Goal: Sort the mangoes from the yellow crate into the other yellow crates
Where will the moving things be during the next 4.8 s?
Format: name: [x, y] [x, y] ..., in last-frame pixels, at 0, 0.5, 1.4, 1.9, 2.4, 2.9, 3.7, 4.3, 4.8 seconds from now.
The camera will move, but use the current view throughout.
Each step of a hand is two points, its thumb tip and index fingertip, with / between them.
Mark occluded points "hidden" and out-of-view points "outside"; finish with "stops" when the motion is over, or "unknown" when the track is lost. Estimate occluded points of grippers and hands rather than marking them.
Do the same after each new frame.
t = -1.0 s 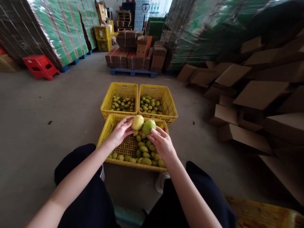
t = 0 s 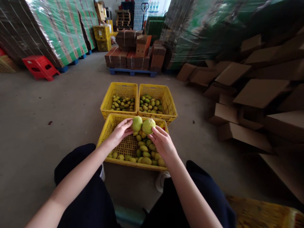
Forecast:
yellow mango: [137, 124] [137, 124] [136, 122] [138, 126] [137, 128] [135, 126] [133, 121] [133, 123] [130, 123]
green mango: [149, 126] [149, 128] [150, 126] [153, 127] [152, 127] [150, 132] [151, 125] [149, 126] [148, 127]
left hand: [133, 121]/[134, 120] [137, 123]/[138, 124] [141, 129]/[136, 117] [143, 136]/[138, 122] [143, 137]/[139, 120] [133, 120]/[136, 122] [127, 112]/[133, 105] [129, 113]/[132, 107] [126, 116]/[129, 109]
right hand: [152, 127]/[151, 125] [152, 127]/[149, 125] [148, 130]/[152, 124] [149, 132]/[157, 125] [147, 133]/[156, 122] [153, 127]/[149, 129] [158, 117]/[155, 114] [155, 118]/[153, 117] [152, 121]/[151, 118]

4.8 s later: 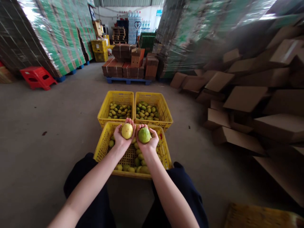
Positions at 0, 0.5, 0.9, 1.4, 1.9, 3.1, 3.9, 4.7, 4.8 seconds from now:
yellow mango: [127, 131] [105, 128] [105, 128] [108, 131] [137, 132] hidden hidden hidden hidden
green mango: [144, 135] [131, 159] [110, 102] hidden hidden hidden hidden hidden hidden
large yellow mango: hidden hidden hidden hidden hidden hidden [140, 133] [161, 142] [161, 141]
yellow-green mango: hidden hidden hidden hidden hidden hidden [135, 144] [131, 149] [131, 149]
left hand: [123, 125]/[125, 117] [101, 124]/[104, 119] [102, 124]/[104, 118] [106, 127]/[108, 124] [136, 122]/[138, 126] [138, 141]/[136, 140] [141, 130]/[140, 134] unknown
right hand: [148, 128]/[147, 126] [128, 140]/[128, 140] [121, 128]/[118, 130] [136, 161]/[135, 153] [147, 160]/[144, 157] [144, 168]/[140, 160] [150, 133]/[150, 131] [162, 133]/[158, 136] [162, 133]/[158, 135]

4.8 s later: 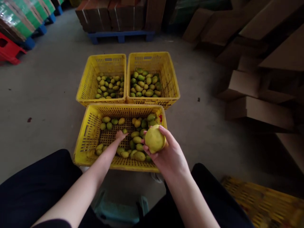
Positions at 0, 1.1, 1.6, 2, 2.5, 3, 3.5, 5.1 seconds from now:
large yellow mango: [155, 139] [122, 140] [107, 153] [120, 147] [114, 146] [122, 142] [120, 148] [122, 135]
yellow-green mango: [125, 132] [97, 138] [87, 142] [99, 142] [92, 137] [94, 135] [93, 136] [87, 137]
left hand: [130, 134]/[126, 135] [104, 152]/[96, 125] [96, 156]/[80, 129] [93, 131]/[107, 134] [88, 122]/[99, 127] [89, 121]/[98, 123] [90, 122]/[99, 125] [98, 152]/[89, 125]
right hand: [157, 126]/[152, 128] [119, 151]/[125, 135] [108, 158]/[105, 154] [119, 131]/[118, 134] [113, 136]/[114, 134] [124, 125]/[120, 130] [117, 131]/[117, 134] [115, 143]/[124, 124]

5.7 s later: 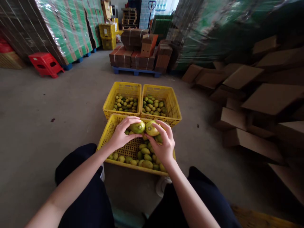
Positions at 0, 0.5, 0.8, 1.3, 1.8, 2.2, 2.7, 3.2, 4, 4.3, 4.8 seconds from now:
large yellow mango: [152, 128] [150, 127] [147, 131] [148, 134] [152, 134] [152, 137] [149, 133] [148, 136] [154, 143] [151, 142] [156, 137]
yellow-green mango: [138, 127] [137, 123] [134, 128] [135, 129] [130, 130] [129, 131] [130, 129] [130, 130] [133, 136] [134, 135] [135, 134]
left hand: [142, 136]/[142, 122] [137, 123]/[136, 116] [132, 120]/[136, 122] [134, 120]/[138, 124] [129, 122]/[133, 119] [130, 121]/[133, 120] [129, 120]/[132, 118] [128, 121]/[130, 120] [133, 125]/[134, 127] [133, 124]/[135, 126] [134, 126]/[138, 123]
right hand: [149, 133]/[153, 124] [152, 128]/[154, 120] [151, 127]/[147, 125] [150, 127]/[147, 129] [155, 126]/[147, 125] [156, 126]/[148, 126] [155, 126]/[148, 121] [153, 130]/[149, 128] [158, 132]/[153, 134] [156, 131]/[150, 133] [163, 133]/[158, 129]

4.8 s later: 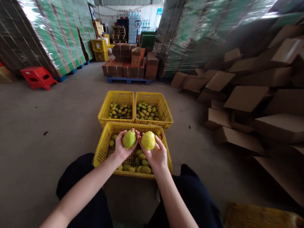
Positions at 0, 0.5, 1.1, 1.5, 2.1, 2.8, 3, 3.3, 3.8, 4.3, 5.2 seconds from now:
large yellow mango: [148, 141] [148, 140] [146, 140] [144, 141] [142, 143] [156, 147] [158, 148] [142, 159] [146, 148] hidden hidden
left hand: [128, 131]/[132, 129] [127, 128]/[130, 125] [129, 127]/[133, 122] [126, 129]/[130, 123] [123, 130]/[127, 124] [127, 135]/[129, 136] unknown
right hand: [154, 136]/[149, 133] [155, 132]/[151, 129] [154, 134]/[150, 131] [150, 134]/[147, 131] [147, 136]/[143, 132] [161, 143]/[159, 135] [161, 144]/[158, 136] [144, 153]/[141, 150] [157, 136]/[153, 136] [150, 143]/[150, 144] [139, 159]/[138, 155]

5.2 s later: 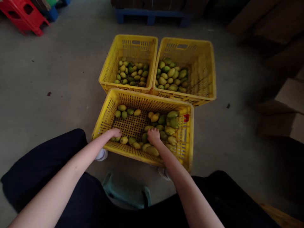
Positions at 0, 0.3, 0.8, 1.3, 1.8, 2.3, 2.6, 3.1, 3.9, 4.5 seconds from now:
oblong yellow mango: [149, 129] [145, 127] [146, 119] [151, 113] [182, 162] [184, 166] [184, 180] hidden [167, 155] [167, 156]
blemished pale green mango: [117, 137] [117, 137] [117, 136] [127, 119] [139, 121] [146, 149] [132, 135] [129, 141] [139, 128] [121, 121]
left hand: [125, 129]/[125, 129] [123, 127]/[122, 127] [123, 139]/[122, 135] [129, 125]/[128, 115] [138, 135]/[139, 104] [159, 167]/[157, 134] [150, 153]/[138, 119] [137, 154]/[136, 134] [138, 120]/[141, 119] [117, 103]/[130, 111]
right hand: [148, 136]/[147, 131] [143, 125]/[144, 125] [149, 113]/[144, 115] [153, 107]/[150, 107] [176, 126]/[168, 119] [183, 134]/[171, 126] [158, 161]/[175, 130] [148, 164]/[176, 141] [166, 122]/[164, 130] [171, 117]/[161, 125]

